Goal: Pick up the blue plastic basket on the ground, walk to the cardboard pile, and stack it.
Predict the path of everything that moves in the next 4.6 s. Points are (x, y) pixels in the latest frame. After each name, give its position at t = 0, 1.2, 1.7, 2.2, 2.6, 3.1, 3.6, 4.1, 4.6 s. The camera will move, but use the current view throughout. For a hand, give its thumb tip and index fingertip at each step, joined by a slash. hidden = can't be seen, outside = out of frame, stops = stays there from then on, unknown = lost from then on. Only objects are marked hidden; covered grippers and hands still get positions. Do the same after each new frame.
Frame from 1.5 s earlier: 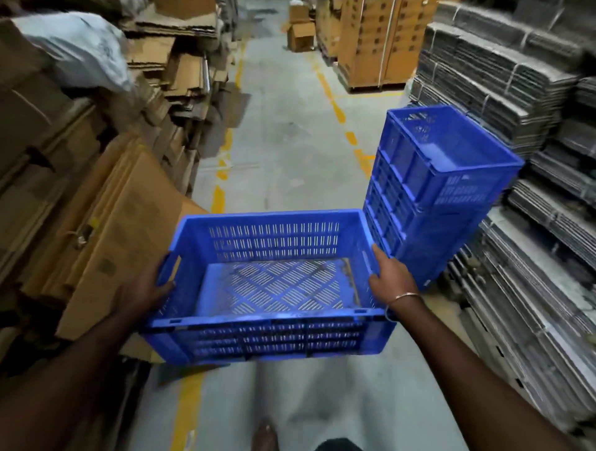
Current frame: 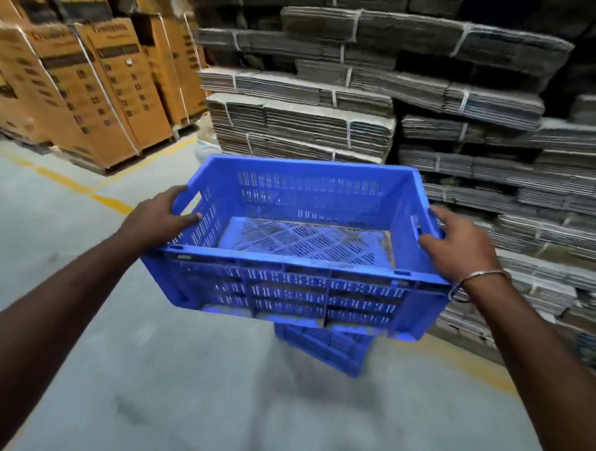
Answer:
blue plastic basket: (303, 244) (323, 170) (319, 168) (332, 175) (331, 174) (332, 174) (333, 176) (330, 173) (340, 178)
left hand: (201, 215)/(187, 187) (270, 145)/(268, 133) (255, 157)/(259, 154) (262, 165)/(267, 159) (261, 165)/(265, 162) (261, 167)/(264, 163) (264, 162)/(268, 157) (268, 154)/(271, 149) (285, 169)/(284, 165)
right hand: (423, 238)/(427, 210) (400, 183)/(414, 169) (399, 201)/(403, 189) (418, 210)/(423, 198) (420, 208)/(421, 194) (421, 212)/(420, 194) (423, 207)/(435, 188) (417, 197)/(432, 186) (422, 202)/(422, 196)

